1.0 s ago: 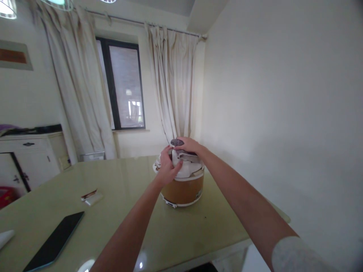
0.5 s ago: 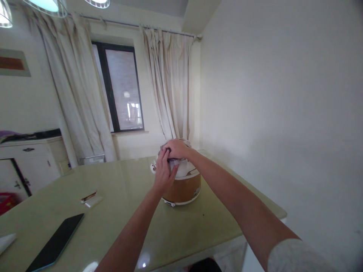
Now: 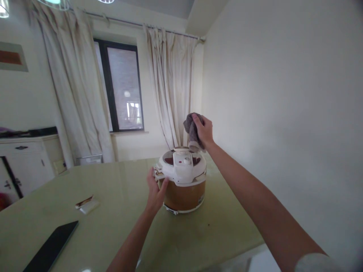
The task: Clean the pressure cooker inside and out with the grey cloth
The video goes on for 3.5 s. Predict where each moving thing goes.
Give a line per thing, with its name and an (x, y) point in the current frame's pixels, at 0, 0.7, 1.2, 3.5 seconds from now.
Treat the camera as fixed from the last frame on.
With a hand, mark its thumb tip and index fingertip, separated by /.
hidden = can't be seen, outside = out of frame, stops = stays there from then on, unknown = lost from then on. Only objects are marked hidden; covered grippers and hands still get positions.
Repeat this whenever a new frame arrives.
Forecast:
grey patterned cloth: (193, 131) (180, 152) (179, 152) (227, 175)
white and steel pressure cooker lid: (183, 163) (183, 165) (182, 164) (228, 184)
right hand: (191, 116)/(189, 123) (172, 155)/(176, 150) (175, 157)/(173, 149) (220, 170)/(224, 165)

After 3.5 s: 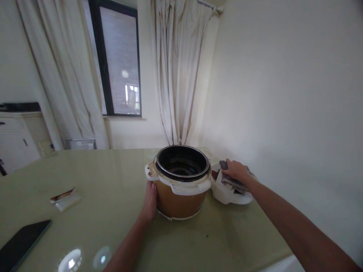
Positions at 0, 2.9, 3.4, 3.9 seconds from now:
white and steel pressure cooker lid: (231, 187) hidden (204, 203) (198, 210)
gold and white pressure cooker body: (180, 187) (138, 172) stops
left hand: (154, 183)/(154, 172) (141, 200)/(152, 189) (182, 198)/(181, 196) (171, 196)/(170, 193)

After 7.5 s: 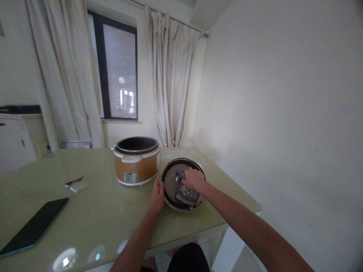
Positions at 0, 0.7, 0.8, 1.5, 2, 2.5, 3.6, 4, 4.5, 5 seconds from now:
grey patterned cloth: (187, 190) (177, 186) (178, 187) (176, 190) (181, 194) (185, 193) (179, 181) (179, 182) (178, 182) (175, 182)
right hand: (182, 180)/(185, 176) (167, 188)/(165, 175) (167, 190)/(165, 176) (169, 199)/(170, 192) (173, 202)/(177, 195) (175, 196)/(181, 190) (168, 188)/(171, 171) (170, 183)/(174, 167) (169, 185)/(172, 169) (169, 191)/(167, 174)

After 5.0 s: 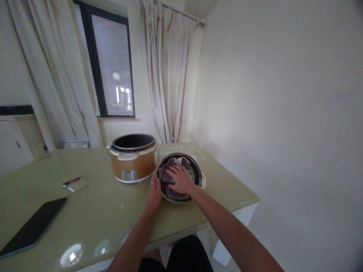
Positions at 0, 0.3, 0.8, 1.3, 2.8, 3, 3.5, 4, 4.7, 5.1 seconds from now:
grey patterned cloth: (173, 178) (172, 182) (176, 186) (179, 183) (178, 187) (185, 177) (170, 179) (172, 185) (178, 183) (183, 178)
right hand: (167, 186)/(164, 170) (168, 196)/(165, 183) (176, 198)/(174, 185) (178, 190)/(179, 178) (176, 191)/(176, 180) (180, 172)/(183, 166) (162, 183)/(165, 174) (165, 191)/(168, 182) (176, 185)/(177, 175) (181, 173)/(184, 168)

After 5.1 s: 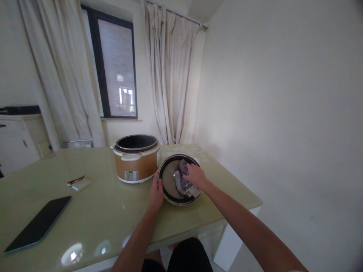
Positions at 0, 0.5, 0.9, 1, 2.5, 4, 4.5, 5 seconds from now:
grey patterned cloth: (185, 180) (172, 178) (178, 187) (180, 186) (182, 173) (177, 181) (180, 184) (169, 182)
left hand: (160, 179)/(159, 170) (160, 179)/(159, 170) (159, 179)/(159, 170) (160, 179)/(159, 169) (160, 179)/(160, 170) (158, 181)/(155, 170) (180, 178)/(175, 171) (170, 165)/(169, 155)
right hand: (183, 175)/(186, 169) (165, 184)/(166, 168) (179, 199)/(173, 182) (184, 194)/(176, 179) (181, 170)/(178, 165) (197, 176)/(199, 171) (198, 178)/(197, 175) (198, 179)/(197, 175)

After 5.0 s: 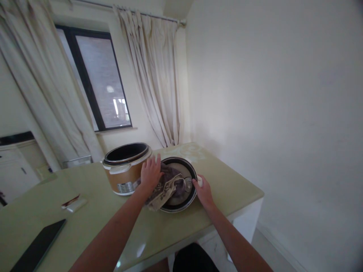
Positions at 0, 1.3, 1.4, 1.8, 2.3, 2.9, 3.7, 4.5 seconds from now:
grey patterned cloth: (164, 188) (156, 195) (156, 198) (155, 199) (153, 204) (158, 198) (157, 196) (155, 204)
left hand: (164, 171)/(162, 160) (170, 200)/(164, 197) (173, 203)/(167, 198) (172, 211)/(167, 199) (171, 216)/(167, 203) (174, 204)/(172, 193) (161, 204)/(168, 202) (165, 205)/(167, 201)
right hand: (194, 180)/(194, 176) (191, 180)/(192, 179) (192, 179)/(191, 178) (192, 181)/(192, 177) (192, 181)/(190, 181) (189, 183)/(191, 194) (193, 168)/(196, 161) (192, 183)/(193, 176)

